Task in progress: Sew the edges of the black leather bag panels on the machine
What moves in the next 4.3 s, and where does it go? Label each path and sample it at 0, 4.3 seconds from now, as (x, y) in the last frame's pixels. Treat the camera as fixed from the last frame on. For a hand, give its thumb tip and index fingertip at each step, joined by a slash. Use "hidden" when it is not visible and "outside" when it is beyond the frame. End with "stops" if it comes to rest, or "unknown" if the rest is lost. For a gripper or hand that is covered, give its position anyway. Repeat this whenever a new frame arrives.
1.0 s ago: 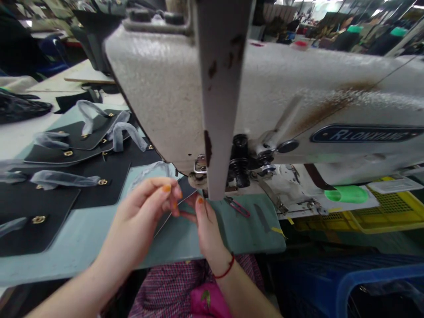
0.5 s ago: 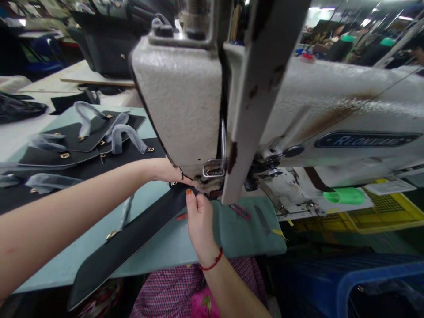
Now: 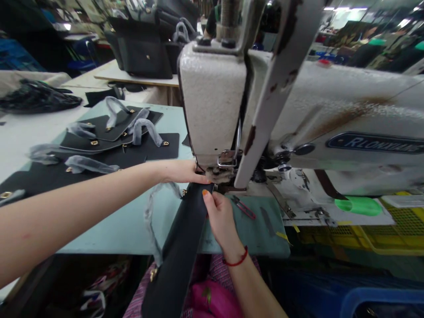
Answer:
black leather bag panel with wrapped handle: (180, 247) (192, 141)
black leather bag panel with wrapped handle: (151, 148) (156, 166)
left hand: (208, 182)/(212, 172) (163, 155)/(168, 155)

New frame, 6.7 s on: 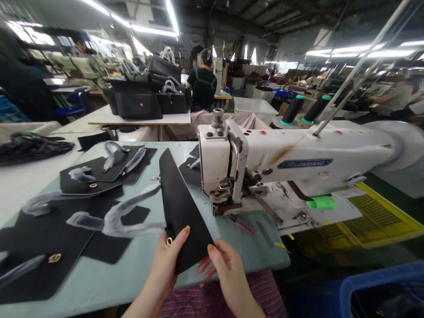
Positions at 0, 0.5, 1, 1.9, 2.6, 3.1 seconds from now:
black leather bag panel with wrapped handle: (180, 212) (194, 207) (195, 210) (191, 205) (191, 201) (188, 191)
left hand: (189, 227)/(183, 223) (200, 195)/(196, 195) (200, 197)/(197, 196) (201, 206)/(201, 209) (199, 202)/(200, 205) (199, 205)/(200, 212)
right hand: (208, 245)/(204, 257) (214, 209)/(207, 223) (214, 209)/(208, 223) (211, 209)/(206, 232) (209, 206)/(200, 225) (209, 206)/(205, 227)

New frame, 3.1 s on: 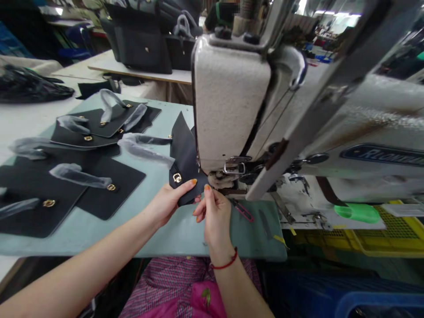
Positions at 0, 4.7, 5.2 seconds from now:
black leather bag panel with wrapped handle: (185, 163) (153, 199) (151, 200)
right hand: (209, 186)/(200, 207) (212, 212)/(211, 230) (212, 213)/(206, 230)

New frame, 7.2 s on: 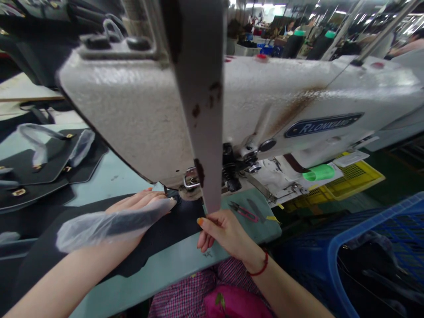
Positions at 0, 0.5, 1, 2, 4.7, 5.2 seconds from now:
black leather bag panel with wrapped handle: (123, 234) (132, 224) (137, 215) (141, 217) (158, 258) (200, 254)
right hand: (198, 219)/(199, 244) (193, 204)/(196, 227) (194, 198)/(198, 220) (196, 201)/(197, 217) (185, 204)/(194, 223) (195, 205)/(207, 218)

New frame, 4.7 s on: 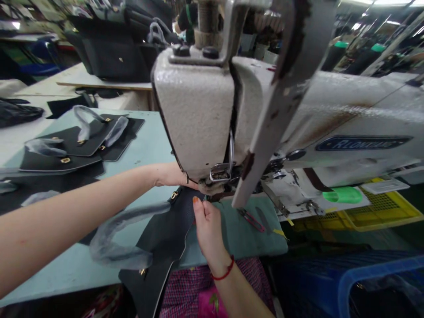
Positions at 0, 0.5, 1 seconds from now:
black leather bag panel with wrapped handle: (166, 243) (204, 249) (201, 255)
right hand: (197, 199)/(202, 218) (206, 201)/(215, 216) (209, 253)/(209, 257)

